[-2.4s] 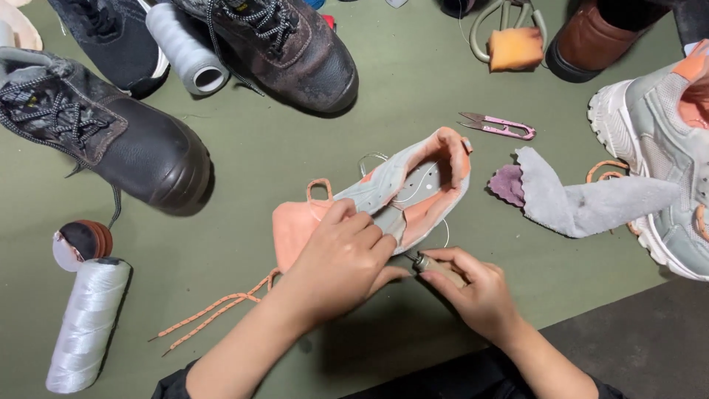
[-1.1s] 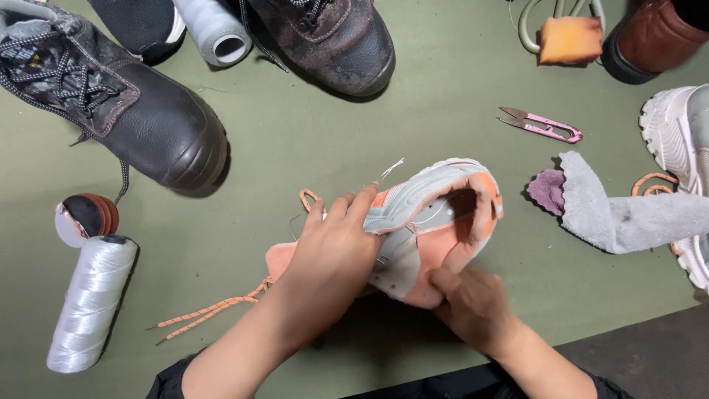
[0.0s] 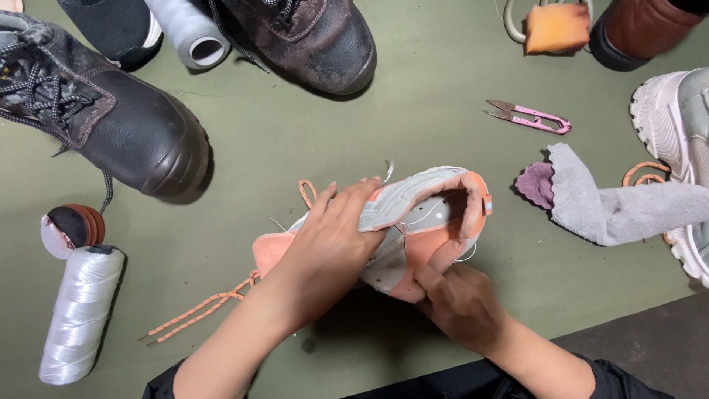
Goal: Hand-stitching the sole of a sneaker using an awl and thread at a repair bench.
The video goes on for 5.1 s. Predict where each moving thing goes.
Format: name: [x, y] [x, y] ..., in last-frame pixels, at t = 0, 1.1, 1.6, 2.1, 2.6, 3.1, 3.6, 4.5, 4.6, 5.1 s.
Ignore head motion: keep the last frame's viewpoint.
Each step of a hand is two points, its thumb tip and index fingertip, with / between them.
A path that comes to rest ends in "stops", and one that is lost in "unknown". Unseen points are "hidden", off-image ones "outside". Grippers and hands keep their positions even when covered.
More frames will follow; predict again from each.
grey and peach sneaker, unlaced: [388, 231] [373, 215] [373, 216] [368, 186] [367, 176] [367, 177] [367, 180] [380, 168] stops
wooden-handled awl: hidden [420, 287] [409, 269] [398, 253] [403, 254] [405, 255] [402, 254] [396, 247] [399, 249] [404, 255]
left hand: [349, 235]/[373, 231] [321, 259]/[344, 268] [339, 268]/[337, 290] [340, 227]/[350, 220] [349, 207]/[348, 197] [345, 209]/[366, 194] [375, 223]/[344, 211] [372, 206]/[350, 195] [371, 207]/[350, 195] [372, 206]/[351, 188]
right hand: [419, 288]/[424, 278] [403, 285]/[436, 243] [412, 292]/[415, 293] [400, 246]/[401, 230] [389, 249]/[430, 202] [391, 246]/[433, 197] [393, 256]/[404, 235] [395, 258]/[400, 245] [394, 255]/[397, 242] [398, 262]/[399, 247]

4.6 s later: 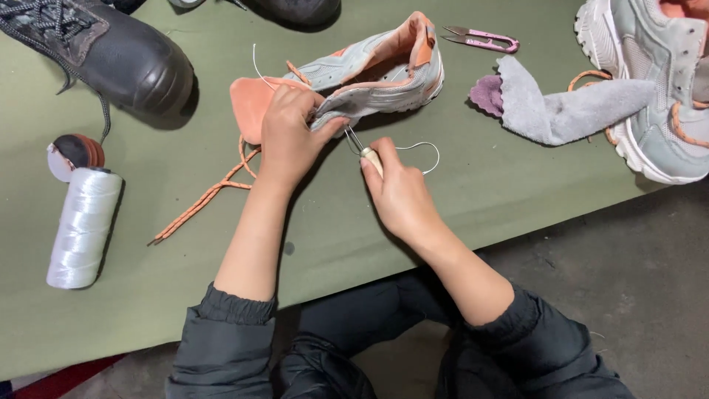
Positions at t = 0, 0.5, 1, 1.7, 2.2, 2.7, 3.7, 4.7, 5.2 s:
grey and peach sneaker, unlaced: [348, 83] [349, 82] [349, 83] [350, 84] [351, 86] [352, 86] [354, 91] [347, 79] [342, 67]
wooden-handled awl: [371, 161] [375, 162] [370, 163] [381, 168] [371, 165] [385, 171] [380, 173] [382, 187] [419, 163]
strand of white thread: [427, 146] [429, 145] [428, 145] [427, 145] [423, 145] [427, 145] [422, 145] [417, 143] [377, 139]
left hand: [345, 124]/[324, 110] [346, 124]/[325, 102] [348, 124]/[324, 103] [349, 126]/[324, 109] [349, 128]/[324, 110] [350, 128]/[325, 108] [350, 126]/[326, 111] [345, 118]/[321, 106] [338, 108]/[327, 101]
right hand: [366, 164]/[370, 156] [368, 166]/[371, 158] [371, 173]/[376, 166] [376, 172]/[377, 161] [371, 177]/[382, 166] [377, 175]/[382, 158] [375, 179]/[383, 171] [379, 189]/[388, 181] [414, 169]/[413, 151]

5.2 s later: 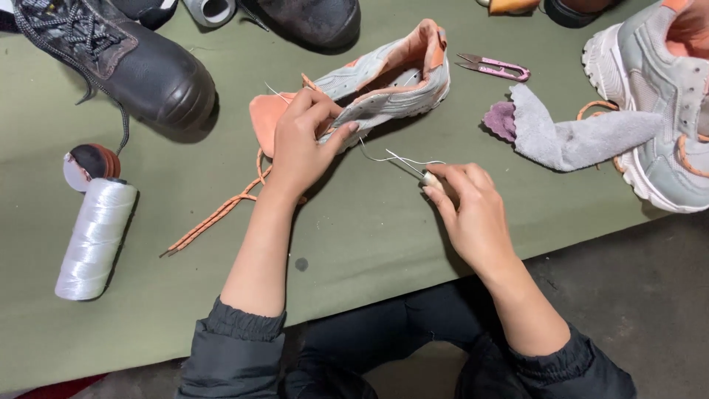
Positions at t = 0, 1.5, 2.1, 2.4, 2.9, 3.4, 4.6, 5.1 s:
grey and peach sneaker, unlaced: [361, 89] [367, 105] stops
wooden-handled awl: [433, 183] [402, 157] [413, 152] [409, 152] [405, 155] [406, 174] [424, 178] [514, 161]
strand of white thread: [392, 158] [372, 158] [382, 157] [380, 157] [377, 158] [385, 155] [389, 161] [459, 119]
left hand: [355, 127]/[345, 120] [353, 125]/[344, 129] [353, 126]/[344, 129] [353, 127]/[345, 128] [354, 126]/[345, 128] [353, 127]/[344, 128] [352, 127]/[344, 128] [350, 123]/[338, 132]
right hand: [429, 189]/[428, 171] [403, 163]/[398, 149] [413, 158]/[407, 145] [408, 157]/[403, 144] [405, 163]/[402, 148] [404, 182]/[401, 162] [421, 183]/[426, 168] [504, 165]/[517, 148]

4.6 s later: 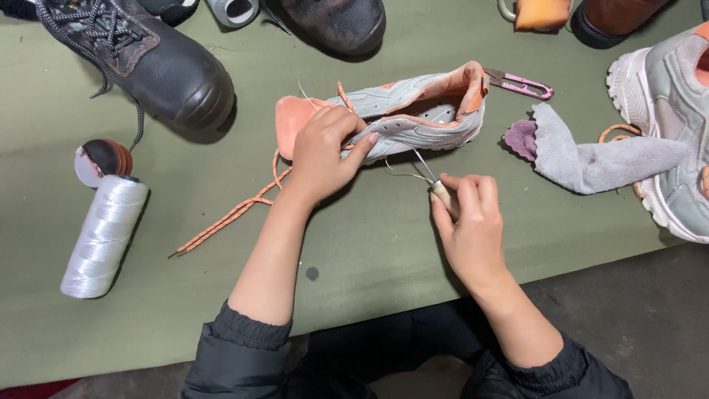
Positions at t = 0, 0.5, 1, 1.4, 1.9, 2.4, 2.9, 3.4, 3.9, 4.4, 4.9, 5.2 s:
grey and peach sneaker, unlaced: [390, 116] [389, 116] [396, 109] [418, 86] [395, 131] [366, 135] [373, 137] stops
wooden-handled awl: [442, 194] [534, 182] [535, 175] [531, 179] [528, 189] stops
strand of white thread: [407, 174] [481, 136] [437, 138] [461, 154] [468, 135] [457, 151] [445, 148] [424, 124] [392, 106] [387, 111] [388, 110] [396, 100]
left hand: [373, 139]/[364, 139] [371, 134]/[358, 143] [360, 119]/[352, 137] [350, 129]/[353, 152] [365, 137]/[377, 123] [372, 151]/[374, 123] [369, 146]/[370, 123] [365, 145]/[366, 126] [358, 144]/[359, 130] [354, 147]/[356, 137] [350, 141]/[352, 134] [345, 142]/[348, 137]
right hand: [439, 198]/[444, 184] [525, 184]/[539, 169] [528, 178]/[540, 160] [509, 164]/[537, 136] [409, 167]/[429, 117] [366, 182]/[397, 113] [420, 140]/[405, 142] [441, 118]/[431, 149] [389, 68]/[383, 103] [378, 70]/[370, 102] [386, 68]/[375, 98] [413, 72]/[397, 99]

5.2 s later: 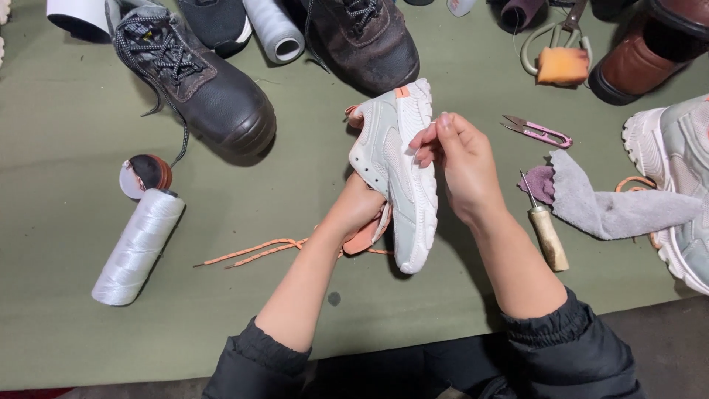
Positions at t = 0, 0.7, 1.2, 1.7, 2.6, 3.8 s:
grey and peach sneaker, unlaced: [397, 172] [404, 168] [414, 145] [408, 139] [445, 148] [429, 167]
wooden-handled awl: [545, 229] [545, 229] [545, 229] [545, 229] [545, 229] [576, 233]
strand of white thread: [423, 140] [425, 148] [444, 176] [443, 201] [452, 218] hidden
left hand: [369, 173]/[372, 168] [446, 236]/[386, 197] [379, 218]/[396, 138] [409, 151]/[395, 159] [427, 120]/[409, 141] [433, 168]/[423, 165]
right hand: [441, 116]/[424, 139] [446, 124]/[430, 144] [484, 171]/[469, 188] [486, 210]/[475, 223] [431, 287]/[423, 267] [569, 243]/[576, 218]

